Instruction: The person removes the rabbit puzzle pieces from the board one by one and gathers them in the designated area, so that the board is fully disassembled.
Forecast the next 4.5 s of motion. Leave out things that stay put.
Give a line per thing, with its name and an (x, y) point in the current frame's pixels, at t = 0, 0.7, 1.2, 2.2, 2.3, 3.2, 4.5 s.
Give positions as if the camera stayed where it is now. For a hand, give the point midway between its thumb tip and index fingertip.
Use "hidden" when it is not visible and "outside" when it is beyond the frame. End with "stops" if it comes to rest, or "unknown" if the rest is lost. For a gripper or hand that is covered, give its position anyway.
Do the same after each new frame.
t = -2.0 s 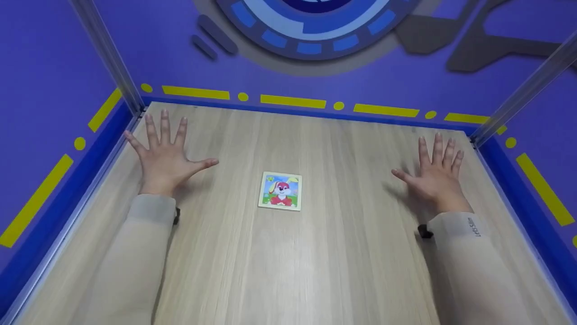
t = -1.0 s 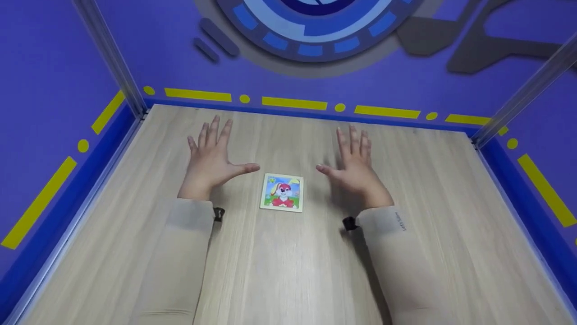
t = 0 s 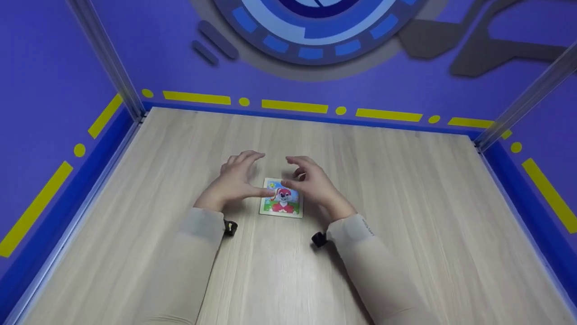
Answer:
left hand: (273, 177) (274, 199) stops
right hand: (287, 173) (278, 192) (276, 194) (277, 195) (277, 194) (278, 194) (278, 189)

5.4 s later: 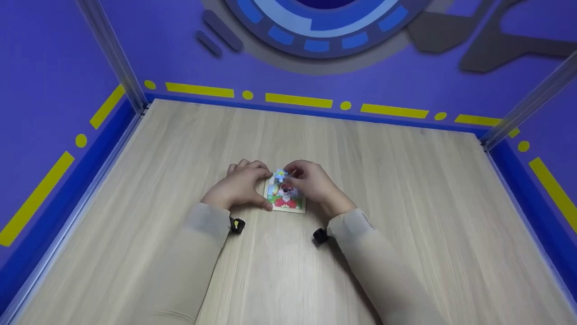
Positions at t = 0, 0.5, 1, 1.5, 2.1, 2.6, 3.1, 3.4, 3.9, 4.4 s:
blue and green puzzle piece: (280, 175) (309, 168) (330, 165) stops
right hand: (287, 179) (316, 171) (336, 167) (339, 167) (322, 165) (289, 181) stops

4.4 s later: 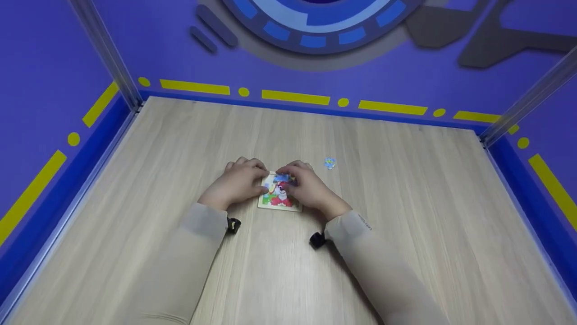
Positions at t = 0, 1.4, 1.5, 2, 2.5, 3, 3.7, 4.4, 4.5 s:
blue and red puzzle piece: (281, 178) (312, 159) (325, 156) (341, 156) (350, 164) (354, 164) stops
left hand: (273, 185) (273, 185) (273, 185) (276, 194) (275, 196) (275, 196) (275, 195) (275, 191) (275, 190)
right hand: (283, 183) (316, 161) (329, 158) (345, 158) (355, 166) (358, 166) (348, 158) (318, 151) (313, 155)

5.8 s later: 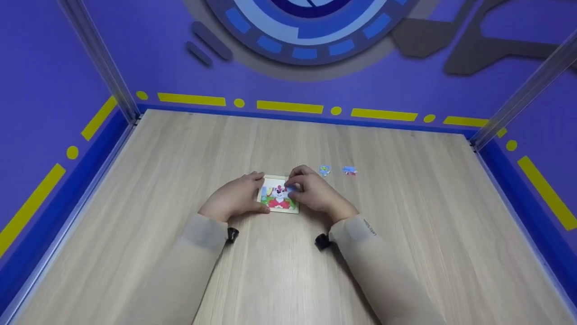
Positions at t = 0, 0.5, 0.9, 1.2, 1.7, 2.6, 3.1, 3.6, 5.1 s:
blue and yellow puzzle piece: (291, 186) (291, 186) (292, 186) (292, 186) (292, 184) (301, 171) (329, 163) (348, 160) (371, 172)
right hand: (289, 194) (290, 194) (290, 193) (292, 191) (292, 192) (306, 175) (333, 168) (352, 165) (375, 177)

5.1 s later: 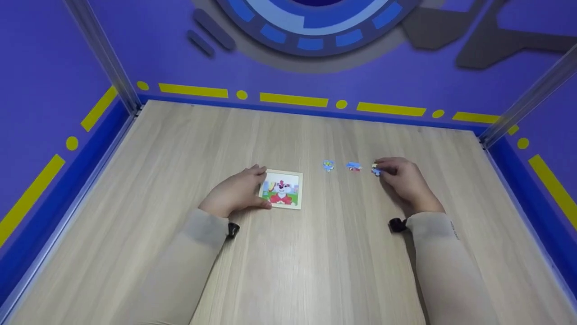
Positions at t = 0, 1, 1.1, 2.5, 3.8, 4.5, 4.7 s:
right hand: (380, 173) (344, 153) (339, 150) (277, 188) stops

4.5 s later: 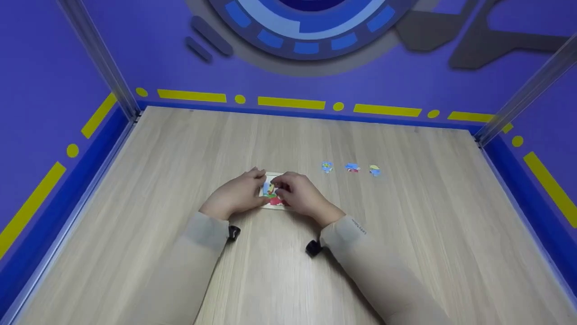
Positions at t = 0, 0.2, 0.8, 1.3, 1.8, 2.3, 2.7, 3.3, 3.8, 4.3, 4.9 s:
blue and cream puzzle piece: (269, 189) (269, 189) (271, 188) (308, 183) (319, 182) (326, 182) stops
right hand: (277, 191) (277, 191) (281, 191) (315, 185) (326, 185) (334, 185) (334, 188) (335, 187) (332, 184) (312, 182) (288, 186)

